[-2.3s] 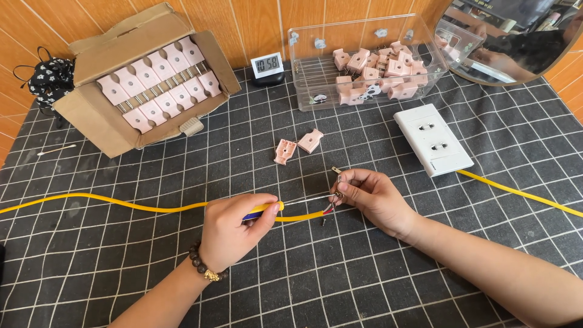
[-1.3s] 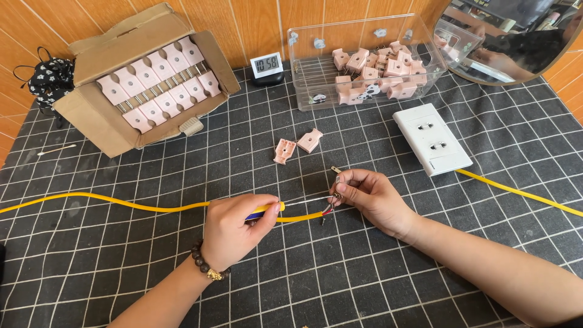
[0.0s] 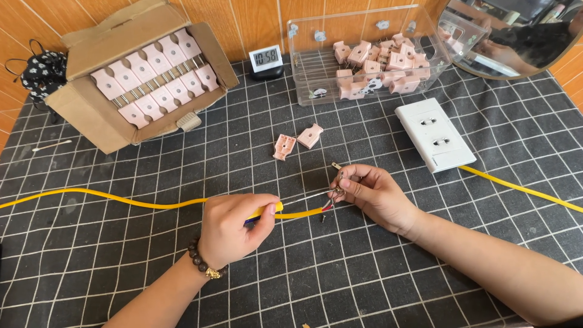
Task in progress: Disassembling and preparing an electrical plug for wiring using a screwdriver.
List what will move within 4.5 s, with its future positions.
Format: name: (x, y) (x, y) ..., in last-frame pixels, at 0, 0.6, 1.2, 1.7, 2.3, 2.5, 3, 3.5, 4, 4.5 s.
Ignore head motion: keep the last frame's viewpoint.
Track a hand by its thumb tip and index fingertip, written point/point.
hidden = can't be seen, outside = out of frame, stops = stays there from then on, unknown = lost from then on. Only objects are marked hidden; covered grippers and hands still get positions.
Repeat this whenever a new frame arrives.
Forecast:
left hand: (271, 201)/(279, 205) (270, 203)/(276, 207) (273, 202)/(279, 206) (274, 209)/(285, 215) (278, 209)/(287, 195) (277, 206)/(286, 197) (271, 201)/(279, 202) (272, 200)/(277, 204) (281, 213)/(291, 206) (287, 216)/(295, 208)

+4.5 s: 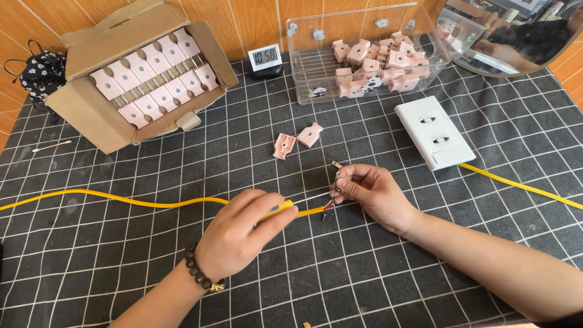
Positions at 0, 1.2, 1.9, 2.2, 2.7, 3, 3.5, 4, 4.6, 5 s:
yellow and blue screwdriver: (283, 205) (293, 210) (265, 186) (260, 185) stops
yellow power cable: (164, 206) (164, 206) (164, 206) (158, 212) stops
metal plug prong: (336, 184) (336, 185) (335, 190) (338, 185) (325, 177) (324, 173) (325, 171) (300, 153) (310, 163) (316, 168)
left hand: (286, 215)/(294, 207) (291, 223)/(292, 209) (265, 195)/(267, 183) (296, 223)/(299, 213) (297, 220)/(302, 212) (296, 218)/(303, 208) (298, 217)/(304, 208) (286, 207)/(294, 196) (291, 212)/(300, 203) (294, 218)/(302, 206)
right hand: (339, 182)/(337, 183) (338, 183)/(335, 185) (335, 184)/(332, 184) (340, 180)/(335, 179) (330, 196)/(332, 188) (330, 187)/(325, 183) (332, 184)/(326, 180) (342, 180)/(342, 163) (339, 176)/(337, 174) (343, 175)/(338, 172)

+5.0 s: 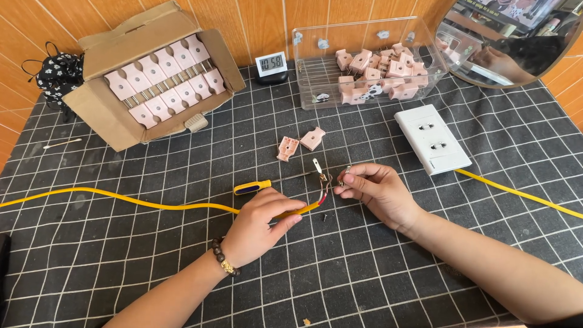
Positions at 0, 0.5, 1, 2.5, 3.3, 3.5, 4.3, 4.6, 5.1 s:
yellow and blue screwdriver: (265, 184) (265, 184) (265, 184) (276, 198) (277, 200) (281, 200) (280, 203) (278, 204) (281, 210)
metal plug prong: (320, 169) (326, 179) (323, 172) (323, 179) (324, 181) stops
metal plug prong: (345, 175) (341, 183) (342, 181) (338, 185) (337, 187) (336, 189) stops
left hand: (297, 216)/(306, 205) (301, 223)/(309, 213) (297, 217)/(304, 208) (272, 194)/(276, 191) (271, 197)/(277, 197) (276, 208)/(285, 208) (276, 208)/(277, 199) (277, 210)/(282, 193) (283, 220)/(292, 213)
right hand: (345, 176)/(340, 174) (342, 183)/(338, 180) (343, 182)/(340, 179) (339, 187)/(331, 185) (336, 190)/(329, 189) (335, 191)/(328, 190) stops

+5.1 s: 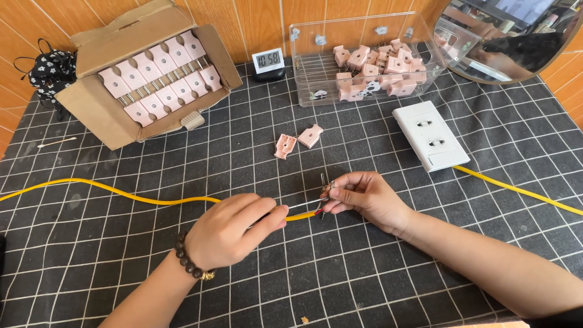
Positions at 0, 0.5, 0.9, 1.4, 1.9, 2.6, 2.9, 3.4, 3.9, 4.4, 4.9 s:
yellow and blue screwdriver: (278, 209) (267, 183) (259, 189) stops
yellow power cable: (166, 202) (166, 202) (158, 211) (142, 221) (136, 221) (171, 210) (162, 217) (158, 222) (159, 229) (151, 237) (150, 239)
metal plug prong: (323, 182) (321, 182) (318, 182) (303, 170) (296, 154) (321, 169) (317, 176) (320, 172) (300, 199) (299, 205) (298, 210)
metal plug prong: (330, 189) (332, 184) (327, 199) (313, 169) (305, 151) (333, 176) (329, 180) (331, 178) (324, 186) (316, 194) (308, 203)
pink plug shell half: (310, 137) (310, 137) (310, 137) (301, 146) (326, 151) (330, 180) (326, 185) (327, 189) (315, 201) (304, 231) (309, 222)
left hand: (280, 219)/(288, 212) (263, 189)/(265, 184) (288, 226)/(292, 220) (287, 221)/(291, 217) (288, 209)/(294, 206) (291, 215)/(304, 200) (290, 215)/(304, 204) (291, 218)/(307, 210) (307, 235)/(307, 227) (299, 218)/(303, 214) (291, 209)/(295, 207)
right hand: (330, 192)/(323, 191) (333, 186)/(325, 186) (332, 192)/(323, 193) (309, 153)/(284, 135) (337, 134)/(315, 142) (326, 192)/(313, 173) (321, 194)/(309, 181) (326, 186)/(312, 178) (310, 205)/(298, 202) (289, 237)/(288, 239) (301, 214)/(288, 217)

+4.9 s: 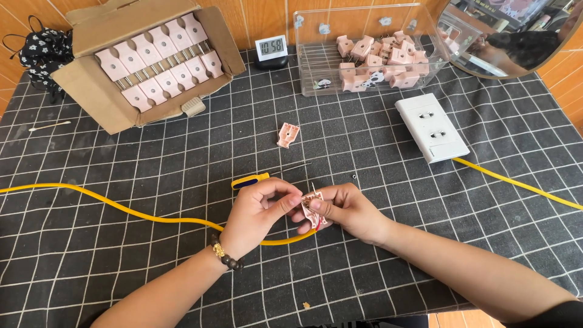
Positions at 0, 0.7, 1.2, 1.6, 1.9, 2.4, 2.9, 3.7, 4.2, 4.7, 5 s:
metal plug prong: (304, 198) (303, 206) (300, 209) (299, 208) (300, 204) (311, 191) hidden hidden hidden hidden hidden
metal plug prong: (314, 190) (313, 196) (309, 201) (308, 202) (309, 200) (321, 189) (319, 188) (319, 184) hidden hidden hidden
pink plug shell half: (314, 210) (312, 217) (308, 221) (307, 221) (309, 218) (317, 209) (317, 207) (321, 193) (323, 197) (322, 206) (322, 208)
pink plug shell half: (288, 134) (288, 134) (288, 134) (288, 134) (288, 134) (291, 137) (299, 188) (319, 210) (316, 201) stops
left hand: (298, 196)/(301, 194) (299, 198)/(301, 202) (299, 198)/(301, 202) (299, 197)/(300, 201) (300, 193)/(298, 193) (282, 156)/(291, 149) (293, 209)/(290, 188) (320, 218)/(318, 215) (319, 217)/(317, 213) (310, 216)/(319, 204) (311, 215)/(319, 205)
right hand: (308, 202)/(293, 204) (308, 208)/(292, 210) (301, 222)/(290, 222) (298, 221)/(290, 224) (297, 218)/(291, 221) (308, 204)/(298, 208) (306, 201)/(298, 208) (309, 194)/(306, 205) (305, 196)/(299, 205) (303, 199)/(298, 204) (310, 203)/(305, 205)

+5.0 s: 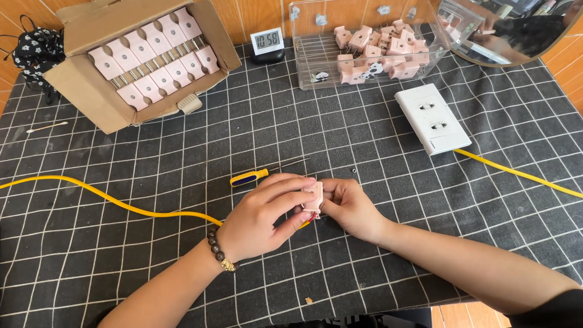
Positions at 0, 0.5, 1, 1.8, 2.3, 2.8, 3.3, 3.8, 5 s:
metal plug prong: hidden (309, 173) (307, 186) (295, 317) (299, 211) (304, 180) (290, 173) (292, 174) (310, 194)
metal plug prong: hidden (318, 174) (318, 187) (304, 317) (311, 210) (315, 181) (300, 172) (303, 174) (322, 197)
pink plug shell half: (320, 203) (321, 197) (312, 200) (300, 305) (307, 223) (311, 197) (307, 193) (309, 193) (323, 214)
pink plug shell half: (312, 197) (315, 192) (313, 192) (301, 311) (306, 215) (310, 188) (298, 193) (301, 195) (315, 215)
left hand: (308, 210)/(316, 201) (308, 213)/(315, 206) (297, 202)/(298, 195) (294, 217)/(304, 218) (299, 211)/(294, 208) (306, 204)/(308, 203) (297, 196)/(290, 164) (299, 196)/(291, 167) (312, 219)/(314, 185)
right hand: (308, 198)/(303, 200) (305, 208)/(299, 193) (301, 216)/(295, 199) (292, 304)/(284, 291) (301, 249)/(294, 230) (301, 216)/(301, 177) (325, 203)/(315, 179) (363, 181)/(360, 178) (322, 208)/(313, 210)

